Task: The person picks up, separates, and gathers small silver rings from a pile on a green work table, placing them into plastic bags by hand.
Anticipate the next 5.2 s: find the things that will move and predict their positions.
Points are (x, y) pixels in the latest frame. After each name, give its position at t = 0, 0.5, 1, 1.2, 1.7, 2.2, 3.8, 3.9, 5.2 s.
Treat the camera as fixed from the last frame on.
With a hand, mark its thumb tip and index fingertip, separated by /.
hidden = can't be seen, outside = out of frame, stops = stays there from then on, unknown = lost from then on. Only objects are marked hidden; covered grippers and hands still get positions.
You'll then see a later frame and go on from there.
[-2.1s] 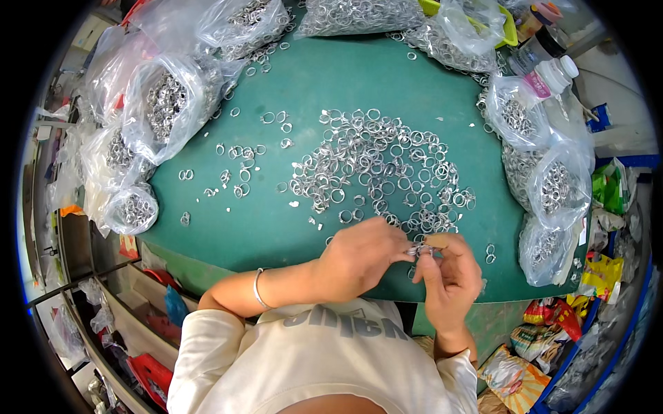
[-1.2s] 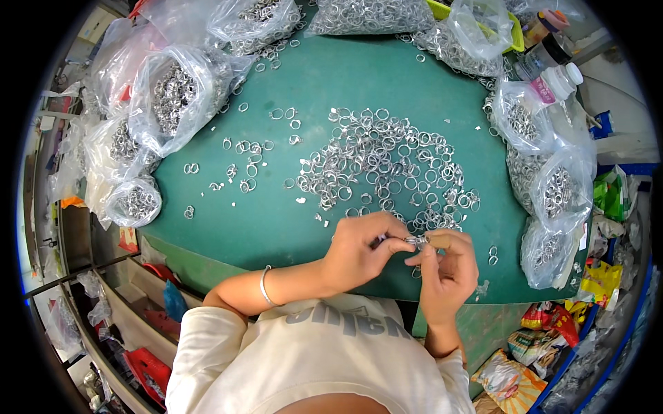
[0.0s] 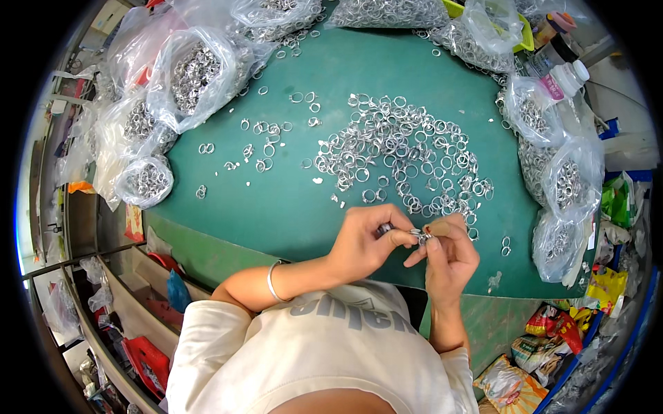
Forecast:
handful of silver rings: (385, 229) (386, 206) (385, 186) (385, 179) (400, 147) (413, 119) (388, 180) (388, 179) hidden
small silver ring: (422, 237) (444, 268) hidden hidden hidden hidden hidden hidden hidden
tangled silver rings: hidden hidden hidden hidden hidden hidden (421, 178) (421, 179) (424, 196)
left hand: (412, 231)/(409, 234) (386, 219)/(382, 226) (365, 203)/(373, 197) (400, 161)/(396, 170) (443, 150)/(453, 139) (434, 127)/(433, 129) (414, 176)/(422, 170) (414, 177)/(422, 172) (413, 191)/(426, 194)
right hand: (427, 238)/(424, 226) (434, 253)/(434, 244) (468, 211)/(468, 197) (487, 174)/(488, 166) (497, 166)/(494, 159) (460, 153)/(467, 157) (430, 177)/(430, 169) (432, 177)/(432, 170) (430, 194)/(433, 192)

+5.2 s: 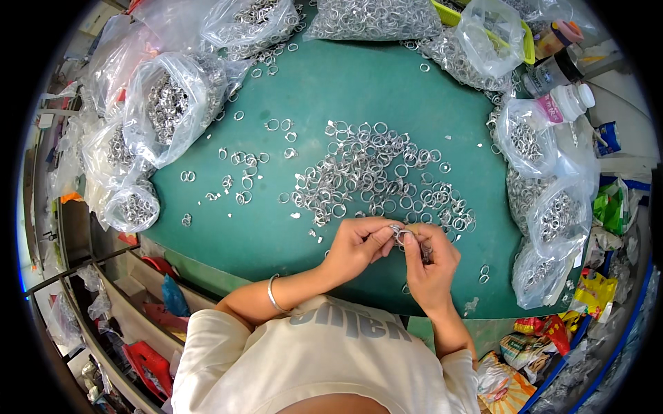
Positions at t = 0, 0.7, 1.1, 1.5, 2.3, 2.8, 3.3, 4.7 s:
handful of silver rings: hidden hidden (374, 223) hidden hidden (341, 219) hidden (320, 206)
pile of loose silver rings: (375, 176) (375, 176) (375, 176) (375, 176) (372, 190) (358, 182) (356, 192) (342, 184)
tangled silver rings: (400, 235) (364, 213) hidden hidden hidden hidden hidden hidden
left hand: (389, 229)/(403, 230) (366, 207)/(381, 207) (383, 182)/(403, 202) (375, 147)/(382, 154) (346, 143)/(351, 134) (360, 194)/(367, 210) (305, 186)/(309, 174) (345, 211)/(347, 208)
right hand: (405, 234)/(408, 232) (430, 226)/(429, 213) (373, 232)/(366, 205) (407, 162)/(411, 145) (404, 160)/(404, 150) (375, 178)/(373, 152) (423, 191)/(423, 171) (358, 209)/(356, 194)

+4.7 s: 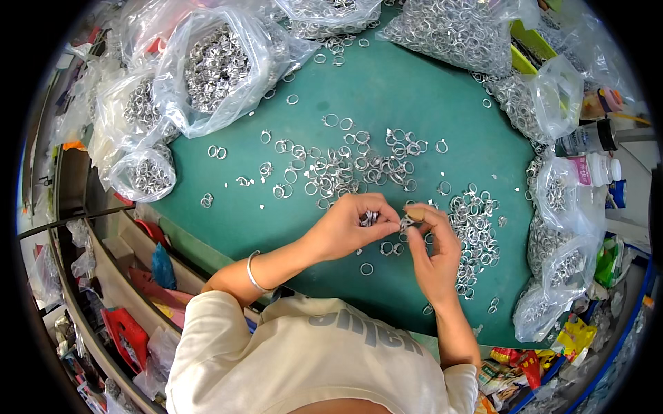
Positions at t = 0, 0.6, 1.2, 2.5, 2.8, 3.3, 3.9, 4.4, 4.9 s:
handful of silver rings: (369, 218) (351, 192) hidden hidden hidden hidden (339, 212) (340, 132) hidden
left hand: (394, 229)/(396, 226) (375, 196)/(362, 202) (384, 195)/(391, 182) (377, 187)/(376, 191) (389, 150)/(380, 140) (395, 148)/(389, 138) (356, 178)/(359, 189) (355, 141)/(354, 138) (323, 168)/(333, 187)
right hand: (407, 230)/(410, 216) (397, 194)/(400, 171) (412, 194)/(412, 178) (417, 218)/(420, 210) (417, 149)/(420, 132) (459, 159)/(455, 149) (384, 157)/(383, 141) (387, 182)/(387, 161) (364, 177)/(357, 158)

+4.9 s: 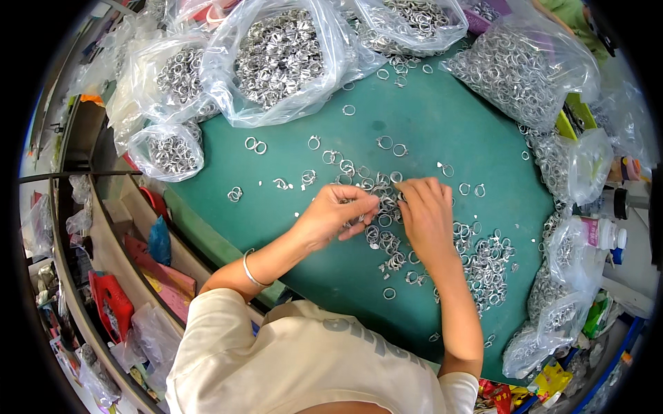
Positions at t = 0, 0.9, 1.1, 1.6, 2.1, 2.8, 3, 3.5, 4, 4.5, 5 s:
handful of silver rings: hidden hidden hidden (344, 210) (337, 207) (355, 222) (382, 235) (362, 198) (346, 202) (371, 256) (367, 268)
pile of loose silver rings: (427, 236) (427, 236) (430, 238) (440, 241) stops
small silver ring: hidden hidden hidden (372, 205) (412, 198) (399, 223) hidden hidden hidden hidden hidden
left hand: (368, 189)/(373, 209) (335, 169)/(338, 154) (345, 169)/(349, 160) (362, 203)/(368, 192) (358, 211)/(361, 201) (375, 231)/(381, 216) (396, 241)/(404, 227) (394, 196)/(402, 190) (372, 196)/(379, 200) (390, 259)/(399, 255) (406, 247)/(410, 239)
right hand: (403, 204)/(402, 185) (380, 221)/(382, 203) (379, 226)/(380, 205) (378, 210)/(376, 194) (414, 214)/(410, 199) (408, 231)/(398, 214) (417, 229)/(402, 218) (575, 153)/(562, 148) outside (426, 296)/(439, 274) (437, 272)/(445, 270)

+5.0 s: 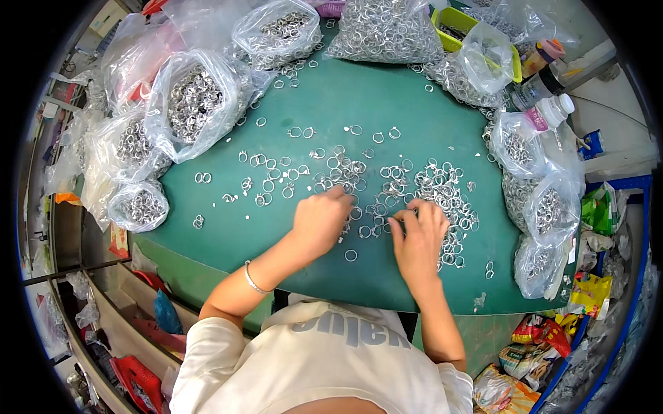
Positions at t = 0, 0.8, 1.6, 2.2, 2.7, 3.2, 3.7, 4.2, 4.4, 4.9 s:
handful of silver rings: (322, 240) (324, 259) (335, 282) (376, 262) hidden hidden hidden hidden hidden hidden
pile of loose silver rings: (396, 197) (396, 197) (396, 197) (394, 200) (394, 203) (397, 210) (395, 207) stops
left hand: (353, 211)/(354, 203) (346, 251)/(357, 261) (348, 255)/(361, 266) (393, 262)/(400, 256) (413, 228)/(427, 220) (402, 203)/(411, 195) (424, 193)/(440, 183) (425, 205)/(435, 198) (411, 213)/(415, 207) (410, 218)/(415, 213)
right hand: (393, 222)/(399, 217) (376, 248)/(381, 241) (369, 256)/(373, 249) (395, 277)/(408, 253) (427, 253)/(440, 231) (446, 237)/(454, 223) (413, 250)/(424, 219) (469, 199)/(477, 184) (462, 208)/(469, 195) (443, 184)/(447, 171)

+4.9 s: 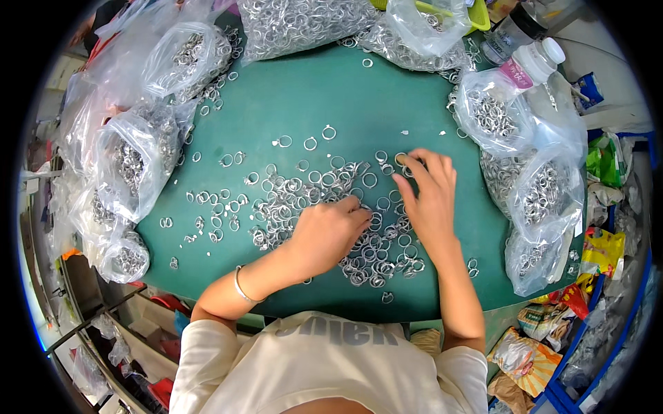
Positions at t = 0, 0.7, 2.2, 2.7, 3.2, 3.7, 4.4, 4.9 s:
handful of silver rings: hidden (329, 305) hidden (294, 254) (300, 261) (329, 258) (358, 235) (398, 246)
pile of loose silver rings: (340, 217) (318, 219) (324, 214) stops
small silver ring: hidden hidden (181, 246) (191, 240) (197, 252) (235, 238) hidden hidden
left hand: (363, 228)/(369, 222) (345, 282)/(353, 298) (254, 254)/(264, 238) (205, 237)/(187, 225) (203, 249)/(200, 228) (245, 241)/(242, 221) outside (207, 12)/outside
right hand: (401, 179)/(403, 163) (325, 240)/(314, 201) (280, 226)/(264, 208) (288, 226)/(277, 231) (295, 233)/(286, 239) (328, 226)/(317, 236) (359, 209)/(350, 216) (408, 217)/(394, 223)

